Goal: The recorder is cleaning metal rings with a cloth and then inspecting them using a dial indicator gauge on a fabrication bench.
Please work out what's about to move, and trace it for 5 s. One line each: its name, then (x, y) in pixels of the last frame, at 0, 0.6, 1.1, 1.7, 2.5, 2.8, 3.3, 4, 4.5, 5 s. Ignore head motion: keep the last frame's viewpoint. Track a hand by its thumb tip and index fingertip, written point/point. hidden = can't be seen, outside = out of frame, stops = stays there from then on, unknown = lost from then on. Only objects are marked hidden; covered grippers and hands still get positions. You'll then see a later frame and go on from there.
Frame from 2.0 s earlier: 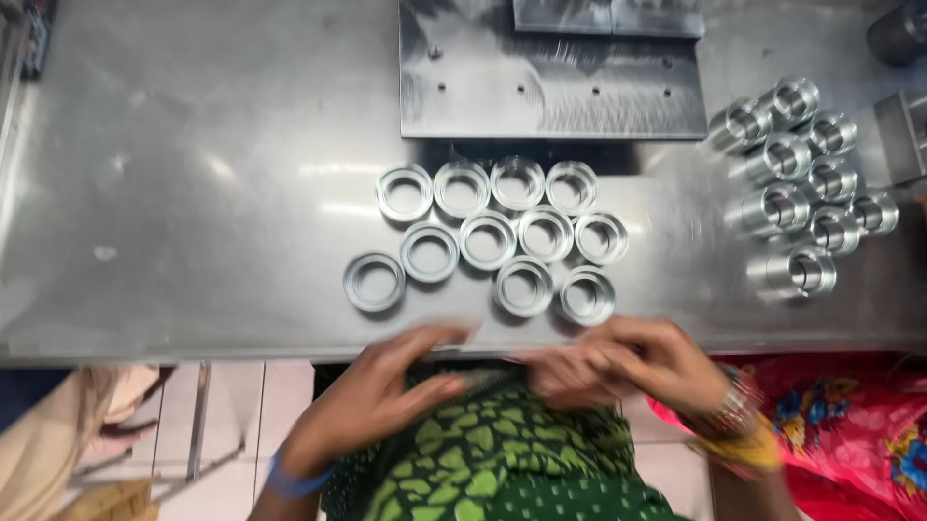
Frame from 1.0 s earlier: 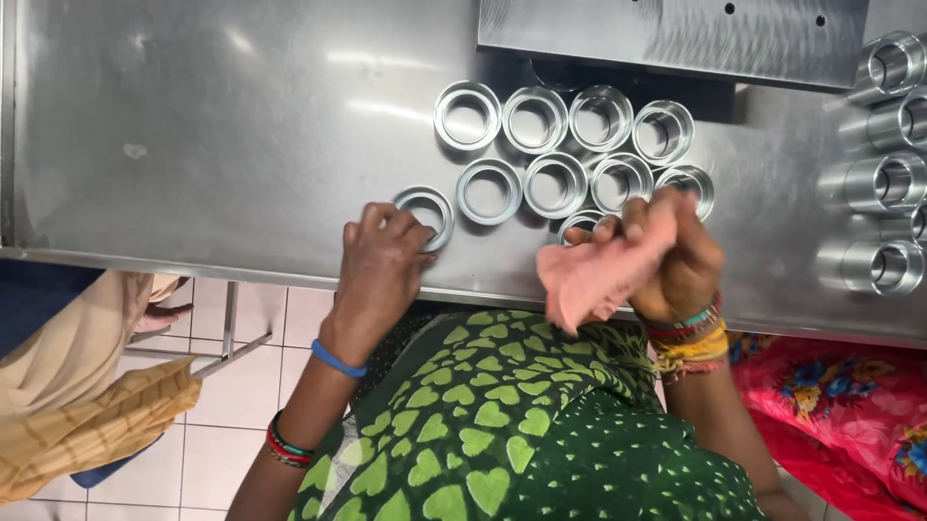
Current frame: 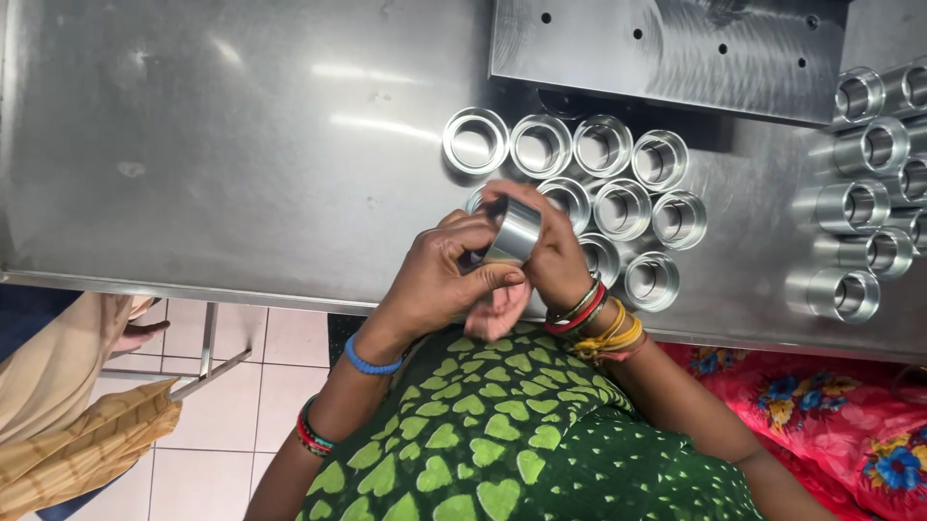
pink cloth: (497, 307) (505, 296) (529, 233) (605, 222) (501, 220) (512, 304) (540, 231) (559, 232) (567, 227) (511, 284)
metal ring: (510, 232) (507, 215) (469, 193) (301, 155) stops
metal ring: (481, 200) (481, 200) (481, 200) (498, 213) (493, 248) (514, 230) (489, 193) (404, 252) (348, 222) (348, 222)
metal ring: (475, 140) (475, 140) (475, 140) (475, 140) (475, 140) (475, 140) (475, 140) (475, 140) (471, 162) (511, 214)
left hand: (521, 279)/(514, 256) (514, 272)/(501, 230) (464, 210)/(449, 138) (463, 233)/(475, 207) (511, 272)/(509, 253) (508, 281)/(505, 251) (462, 243)/(448, 127) (389, 233)/(390, 209) (459, 198)/(467, 181) (505, 264)/(499, 237)
right hand: (510, 233)/(504, 183) (524, 229)/(504, 181) (504, 237)/(521, 173) (605, 190)/(621, 154) (506, 243)/(486, 189) (517, 242)/(492, 196) (511, 238)/(536, 171) (547, 207)/(562, 163) (562, 193)/(570, 149) (503, 216)/(486, 180)

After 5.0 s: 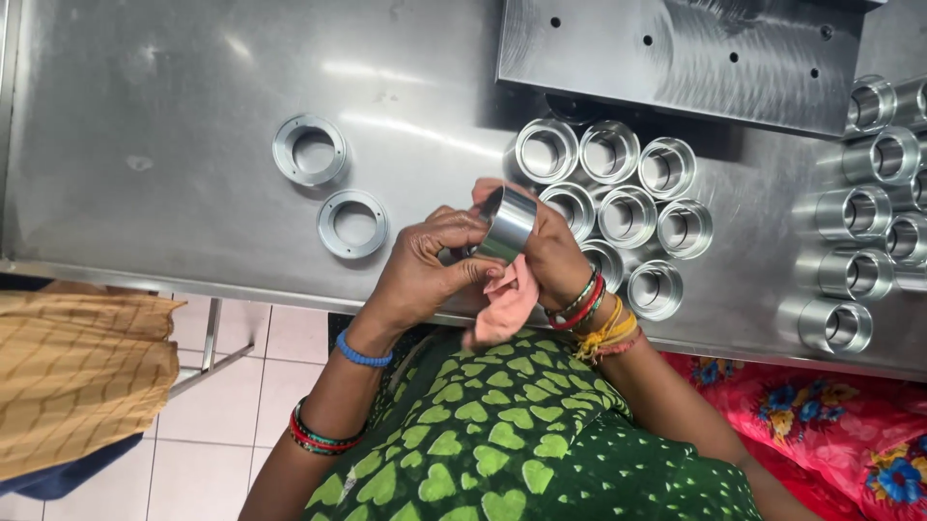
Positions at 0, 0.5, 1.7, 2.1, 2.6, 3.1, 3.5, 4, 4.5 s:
pink cloth: (505, 297) (500, 307) (610, 241) (519, 186) (515, 294) (523, 260) (623, 269) (655, 303) (559, 330)
metal ring: (507, 224) (500, 227) (380, 156) stops
metal ring: (546, 151) (546, 151) (514, 172) (514, 230) (516, 228) (465, 223) (435, 260) (442, 225) (442, 225)
metal ring: (604, 266) (604, 266) (604, 266) (604, 266) (604, 266) (604, 266) (604, 266) (566, 282) (580, 295)
left hand: (499, 277)/(493, 251) (502, 279)/(499, 243) (500, 204)/(510, 199) (504, 273)/(505, 245) (518, 274)/(505, 250) (460, 239)/(462, 158) (419, 225)/(443, 212) (535, 308)/(552, 299) (558, 330)/(552, 301)
right hand: (497, 229)/(480, 192) (513, 234)/(498, 189) (606, 203)/(619, 162) (519, 231)/(506, 178) (515, 234)/(492, 198) (499, 250)/(516, 183) (639, 230)/(667, 187) (668, 276)/(681, 233) (548, 282)/(539, 245)

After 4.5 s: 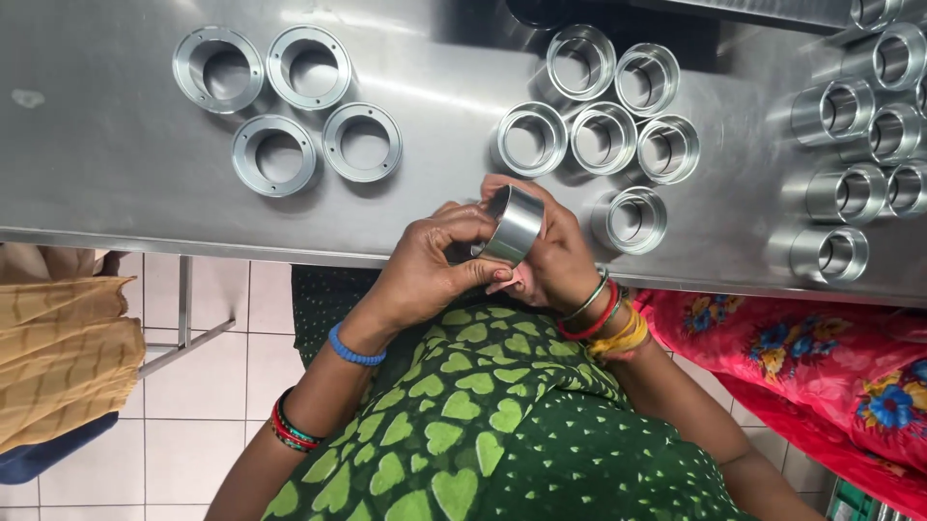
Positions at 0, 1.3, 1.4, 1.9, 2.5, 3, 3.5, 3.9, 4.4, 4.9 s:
pink cloth: (519, 279) (614, 229) (620, 239) (528, 200) (542, 183) (551, 225) (712, 238) (714, 253) (594, 231) (564, 195)
metal ring: (513, 226) (442, 164) (430, 141) (421, 118) stops
metal ring: (532, 139) (532, 139) (532, 139) (496, 209) (530, 217) (494, 195) (396, 231) (401, 200) stops
metal ring: (634, 220) (634, 220) (634, 220) (634, 220) (634, 220) (634, 220) (634, 220) (637, 223) (586, 245) (588, 232)
left hand: (510, 277)/(504, 245) (429, 138)/(456, 128) (428, 137)/(451, 126) (524, 224)/(512, 200) (526, 268)/(525, 244) (478, 207)/(477, 131) (369, 210)/(396, 180) (586, 264)/(622, 235) (550, 281)/(547, 255) (563, 286)/(558, 256)
right hand: (504, 226)/(492, 185) (613, 198)/(645, 147) (627, 203)/(657, 157) (541, 228)/(509, 183) (530, 226)/(521, 166) (515, 239)/(544, 176) (725, 205)/(768, 171) (731, 227)/(753, 180) (551, 238)/(568, 194) (558, 245)/(548, 183)

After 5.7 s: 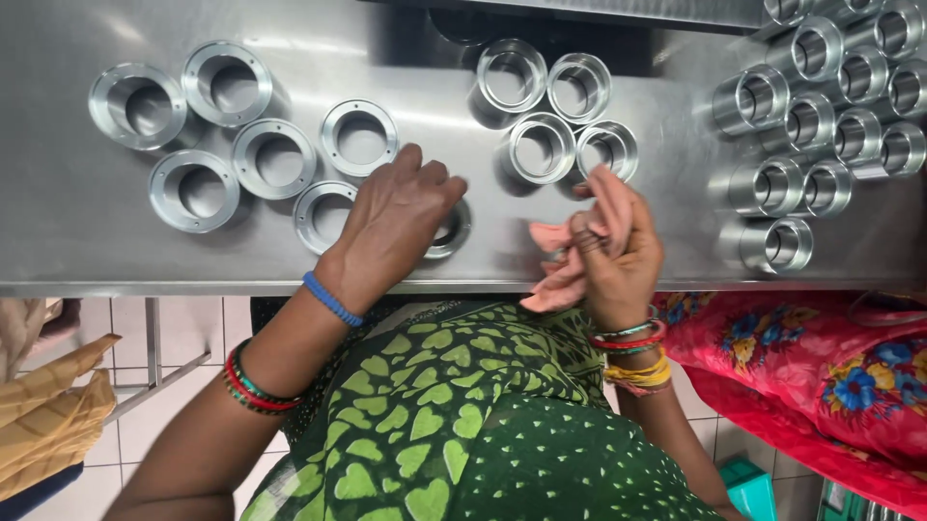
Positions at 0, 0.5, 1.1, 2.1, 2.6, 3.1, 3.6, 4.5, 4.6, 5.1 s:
pink cloth: (582, 246) (630, 228) (552, 210) (611, 237) (672, 247) (547, 282) (558, 289) (604, 250) (582, 250) (426, 179)
metal ring: (440, 226) (404, 208) stops
metal ring: (542, 148) (539, 173) (524, 231) (470, 162) (445, 149) (445, 149) (445, 149) (445, 149) (445, 149) (406, 151)
metal ring: (605, 152) (605, 152) (605, 152) (605, 152) (597, 174) (555, 219) (563, 220) (496, 224) (489, 225) (393, 222)
left hand: (433, 202)/(463, 176) (526, 212)/(536, 196) (547, 261)/(532, 249) (460, 142)/(487, 109) (588, 201)/(593, 198) (543, 267)/(549, 232) (564, 269)/(551, 233) (508, 229)/(511, 224) (486, 236)/(493, 227) (298, 214)/(235, 157)
right hand: (573, 219)/(599, 170) (633, 215)/(661, 155) (536, 221)/(537, 173) (603, 207)/(633, 160) (687, 202)/(715, 163) (539, 222)/(530, 193) (567, 227)/(561, 181) (606, 210)/(619, 174) (577, 208)/(589, 170) (441, 192)/(397, 144)

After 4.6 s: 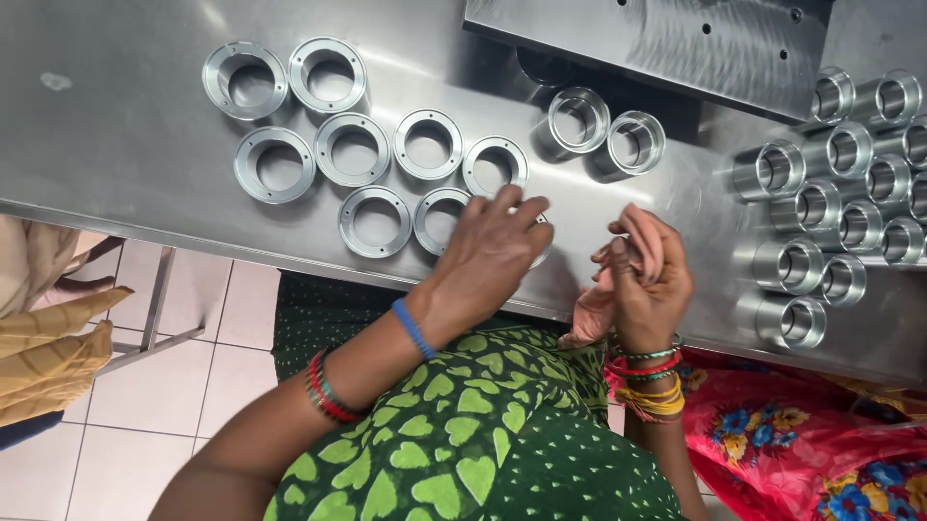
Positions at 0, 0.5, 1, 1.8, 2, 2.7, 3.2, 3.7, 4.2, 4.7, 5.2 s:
pink cloth: (611, 282) (480, 185) (334, 89) outside (233, 66) (521, 197) (520, 173) (560, 211) (571, 234) (602, 216) (513, 261)
metal ring: (245, 81) (245, 81) (245, 81) outside outside outside hidden hidden hidden hidden hidden
metal ring: (274, 165) (274, 165) (138, 117) outside outside hidden hidden hidden hidden hidden hidden
metal ring: (327, 75) (327, 75) (327, 75) outside outside outside hidden hidden hidden hidden hidden
metal ring: (350, 149) (350, 149) (252, 113) outside outside outside hidden hidden hidden hidden hidden
metal ring: (427, 145) (427, 145) (334, 114) outside outside stops
metal ring: (375, 221) (375, 221) (223, 180) outside outside outside hidden hidden hidden hidden hidden
metal ring: (443, 221) (443, 221) (323, 187) (18, 74) (31, 42) stops
metal ring: (494, 168) (463, 158) (386, 65) outside outside stops
metal ring: (533, 239) (433, 208) (243, 85) (38, 18) outside outside stops
metal ring: (578, 120) (578, 120) (578, 120) (578, 120) (578, 120) (578, 120) (578, 120) (578, 120) (578, 120) (548, 106) (507, 204)
metal ring: hidden hidden hidden hidden hidden (518, 138) (530, 149) (535, 109) (446, 133) (354, 33) (354, 33)
left hand: (522, 251)/(530, 244) (356, 192)/(312, 126) (262, 152)/(280, 91) outside/(18, 6) (126, 73)/(152, 25) (495, 197)/(486, 181) (514, 225)/(515, 214) (488, 201)/(509, 155) (421, 136)/(443, 109) (532, 138)/(547, 136) (501, 242)/(508, 209)
right hand: (615, 241)/(633, 209) (491, 201)/(463, 147) (333, 105)/(308, 39) outside (224, 52)/outside (546, 206)/(559, 132) (496, 193)/(503, 144) (525, 199)/(560, 139) (567, 196)/(585, 152) (606, 184)/(638, 135) (507, 193)/(507, 151)

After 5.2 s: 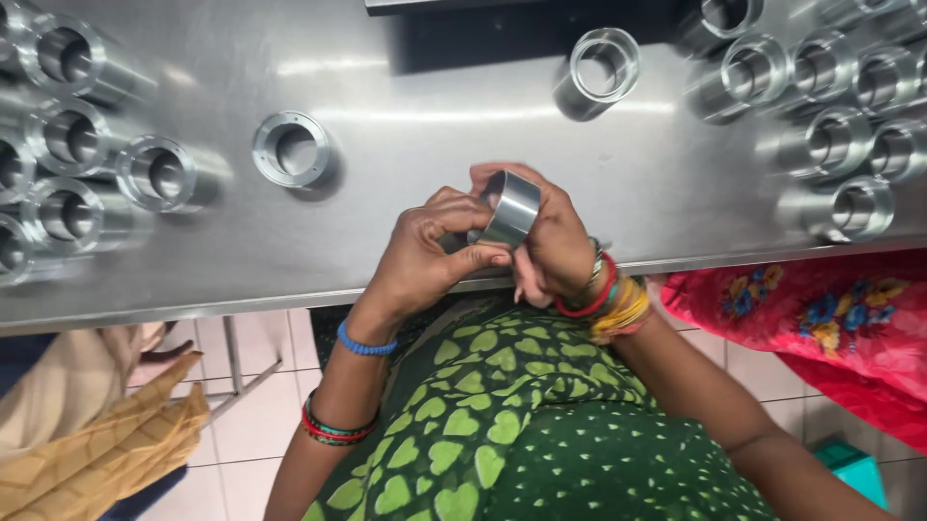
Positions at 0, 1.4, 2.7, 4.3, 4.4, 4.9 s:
pink cloth: (527, 272) (635, 223) (541, 266) (536, 245) (538, 245) (531, 216)
metal ring: (508, 210) hidden (359, 175) hidden hidden hidden
metal ring: (604, 65) (604, 65) (520, 208) (345, 131) (311, 94) (178, 56)
metal ring: (291, 149) (291, 149) (291, 149) (227, 94) (203, 52) (114, 7)
left hand: (506, 263)/(504, 228) (402, 174)/(433, 155) (529, 262)/(527, 235) (302, 133)/(243, 64) (267, 89)/(218, 14) (159, 57)/(99, 6)
right hand: (500, 209)/(486, 168) (641, 176)/(651, 131) (528, 209)/(496, 169) (518, 218)/(517, 176) (520, 221)/(517, 180) (518, 222)/(524, 170)

